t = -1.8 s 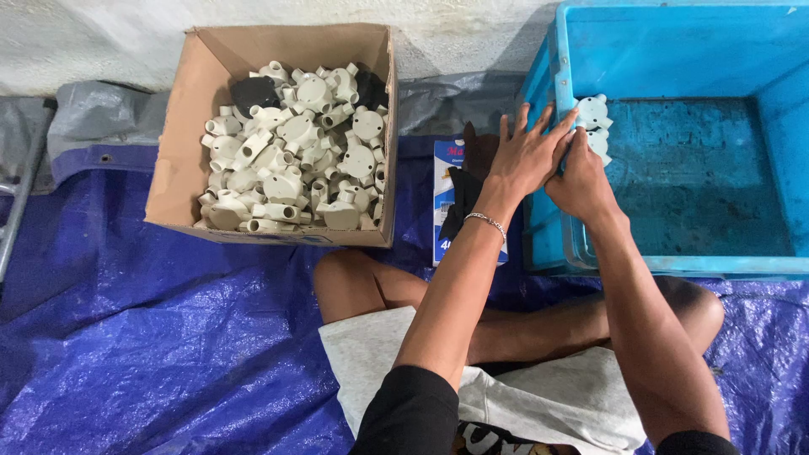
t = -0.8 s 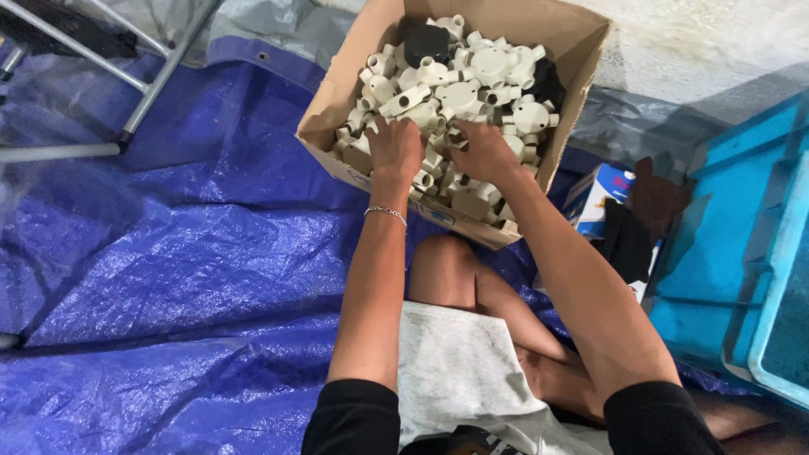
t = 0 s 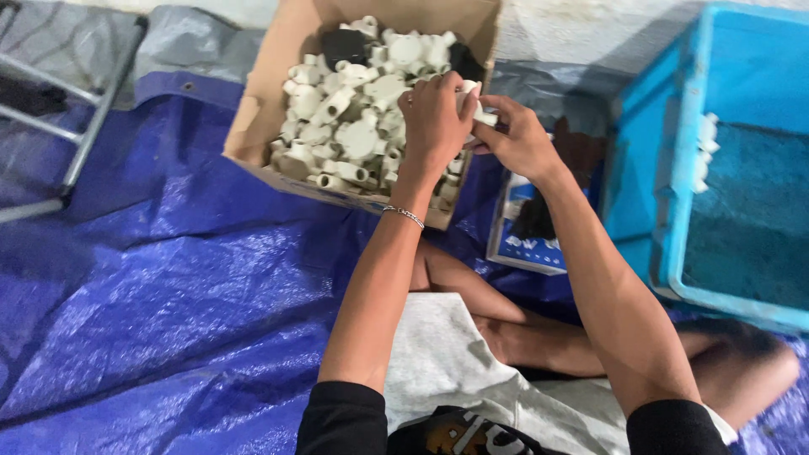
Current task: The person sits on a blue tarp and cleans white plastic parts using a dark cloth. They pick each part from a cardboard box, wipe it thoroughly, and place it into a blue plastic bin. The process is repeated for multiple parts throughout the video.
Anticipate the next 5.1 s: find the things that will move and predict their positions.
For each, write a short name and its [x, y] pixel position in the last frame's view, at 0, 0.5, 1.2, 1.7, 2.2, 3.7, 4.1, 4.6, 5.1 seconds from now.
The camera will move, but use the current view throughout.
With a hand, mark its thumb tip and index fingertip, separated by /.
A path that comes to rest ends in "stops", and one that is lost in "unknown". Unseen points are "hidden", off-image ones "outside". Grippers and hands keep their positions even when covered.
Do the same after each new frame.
dark brown cloth: [566, 171] [566, 171] [582, 180] [570, 189] [557, 198] [566, 176] [569, 170] [554, 172] [548, 181]
white plastic junction box: [473, 106] [552, 189] [542, 190] [538, 204] [527, 200] [537, 200] [538, 201] [532, 203] [532, 204]
left hand: [475, 90]/[463, 94] [566, 183]/[547, 174] [540, 213]/[541, 159] [540, 225]/[537, 183] [532, 219]/[525, 171] [542, 227]/[538, 182] stops
right hand: [472, 126]/[467, 106] [536, 229]/[560, 183] [572, 217]/[597, 174] [574, 190]/[575, 175] [544, 217]/[550, 206] [554, 205]/[558, 202] [553, 193]/[558, 186] [538, 204]/[537, 196] [542, 212]/[551, 199]

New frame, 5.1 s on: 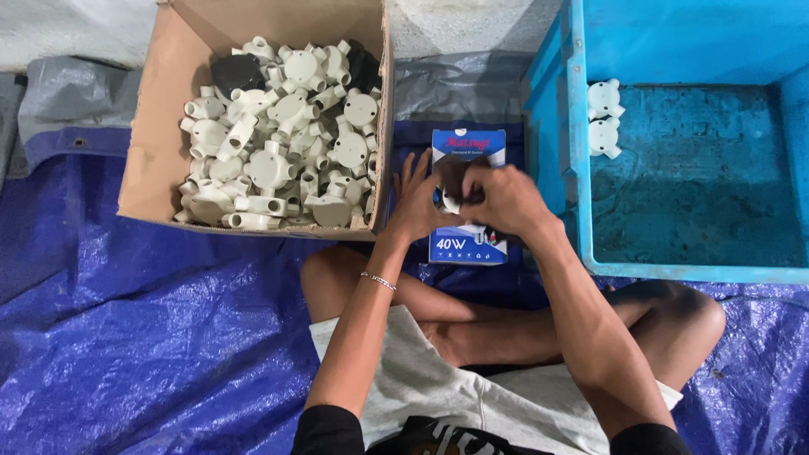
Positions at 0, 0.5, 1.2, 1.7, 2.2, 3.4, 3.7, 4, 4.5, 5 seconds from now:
dark brown cloth: [461, 177] [468, 161] [472, 170] [462, 179] [470, 166] [468, 163] [464, 180] [467, 164] [467, 182] [467, 169]
left hand: [466, 221]/[453, 176] [467, 222]/[454, 180] [466, 220]/[455, 178] [466, 221]/[450, 179] [471, 218]/[456, 172] [463, 224]/[455, 180] [462, 232]/[454, 184] [450, 214]/[454, 182] [460, 233]/[453, 179] [465, 227]/[452, 179]
right hand: [460, 210]/[467, 195] [462, 187]/[469, 177] [468, 188]/[472, 178] [462, 212]/[465, 200] [476, 192]/[476, 180] [457, 200]/[455, 183] [462, 220]/[462, 193] [457, 206]/[455, 187] [469, 221]/[465, 204] [458, 202]/[454, 187]

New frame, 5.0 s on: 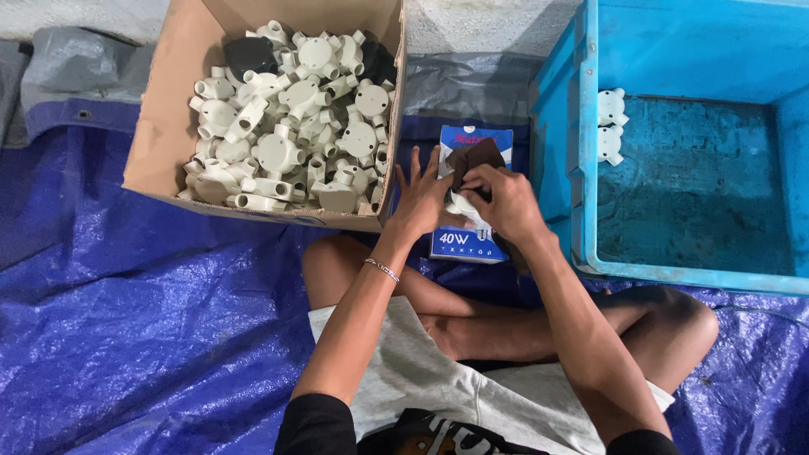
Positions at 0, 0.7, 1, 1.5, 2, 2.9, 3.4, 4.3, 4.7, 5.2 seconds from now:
dark brown cloth: [477, 163] [488, 166] [486, 162] [481, 151] [481, 158] [486, 162] [489, 165] [484, 162] [494, 164] [486, 164]
white plastic junction box: [464, 205] [473, 201] [477, 195] [466, 187] stops
left hand: [469, 222]/[458, 174] [464, 223]/[463, 171] [473, 214]/[462, 190] [471, 200]/[470, 163] [473, 200]/[471, 167] [477, 195]/[459, 175] [476, 203]/[462, 179] [489, 206]/[471, 187] [488, 200]/[470, 185] [486, 200]/[465, 183]
right hand: [465, 196]/[462, 180] [494, 187]/[493, 178] [513, 161]/[512, 159] [481, 173]/[479, 157] [486, 180]/[488, 164] [482, 185]/[483, 173] [488, 185]/[488, 172] [497, 183]/[502, 171] [502, 193]/[504, 181] [494, 192]/[495, 182]

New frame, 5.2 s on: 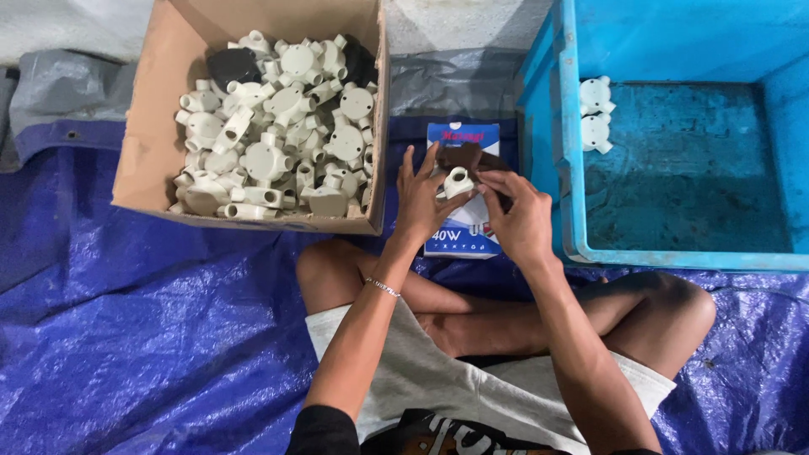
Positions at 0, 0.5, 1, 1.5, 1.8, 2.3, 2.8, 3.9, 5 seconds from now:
dark brown cloth: [469, 161] [461, 156] [460, 158] [485, 166] [487, 174] [468, 167] [463, 167] [458, 171] [471, 154]
white plastic junction box: [456, 183] [451, 186] [447, 186] [456, 186] [457, 184] [458, 190] [447, 188] [435, 189] [460, 185]
left hand: [473, 196]/[452, 181] [468, 198]/[449, 181] [462, 198]/[448, 176] [466, 199]/[455, 175] [458, 201]/[453, 182] [470, 206]/[454, 180] [466, 200]/[441, 183] [452, 202]/[439, 181] [477, 203]/[463, 176]
right hand: [479, 188]/[479, 178] [471, 185]/[465, 173] [467, 186]/[464, 177] [508, 178]/[518, 169] [461, 196]/[477, 167] [473, 205]/[469, 174] [469, 196]/[464, 173] [444, 215]/[467, 164] [485, 190]/[510, 152]

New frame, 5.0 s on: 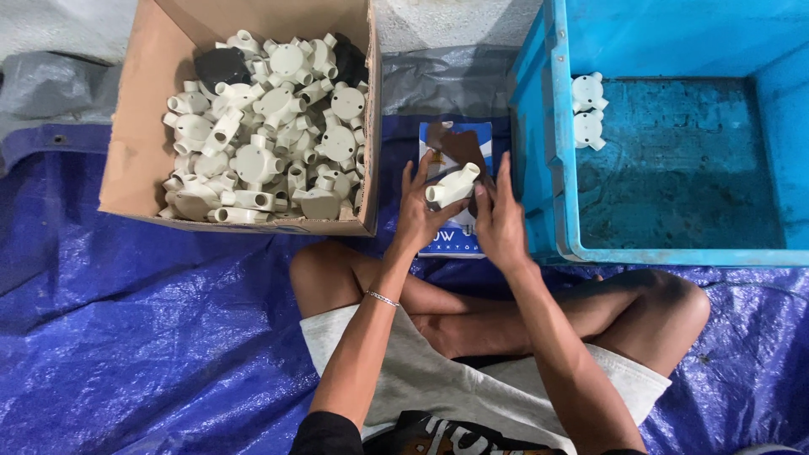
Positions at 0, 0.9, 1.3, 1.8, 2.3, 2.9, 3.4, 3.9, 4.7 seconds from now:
dark brown cloth: [463, 154] [466, 178] [464, 181] [473, 181] [474, 188] [467, 183] stops
left hand: [470, 203]/[456, 177] [458, 208]/[442, 184] [458, 211]/[443, 187] [464, 213]/[456, 184] stops
right hand: [477, 190]/[502, 152] [466, 181]/[470, 169] [460, 196]/[472, 181] [469, 185]/[485, 181] [467, 189]/[461, 165] [471, 181]/[465, 155] [465, 173]/[462, 161] [471, 173]/[464, 158] [472, 169]/[465, 162]

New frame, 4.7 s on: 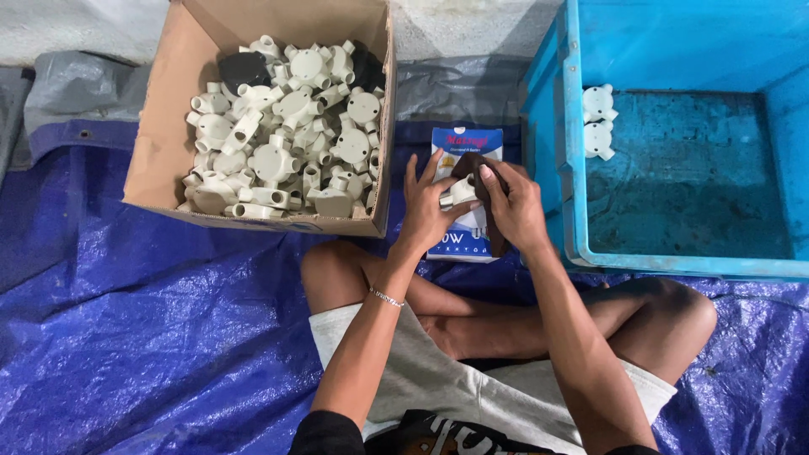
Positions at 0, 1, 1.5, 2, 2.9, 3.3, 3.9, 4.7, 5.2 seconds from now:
white plastic junction box: [460, 192] [482, 157] [630, 136] [620, 190] [601, 207] stops
left hand: [479, 205]/[462, 183] [493, 152]/[469, 159] [596, 128]/[608, 127] [614, 181]/[603, 177] [554, 111]/[559, 96] [381, 163]/[373, 154] [328, 193]/[321, 181] [467, 223]/[459, 197] [465, 213]/[456, 196]
right hand: [483, 170]/[476, 164] [480, 194]/[496, 136] [614, 175]/[632, 120] [633, 186]/[639, 186] [576, 103]/[550, 76] [375, 147]/[375, 141] [347, 188]/[353, 182] [461, 208]/[460, 197] [455, 209]/[462, 184]

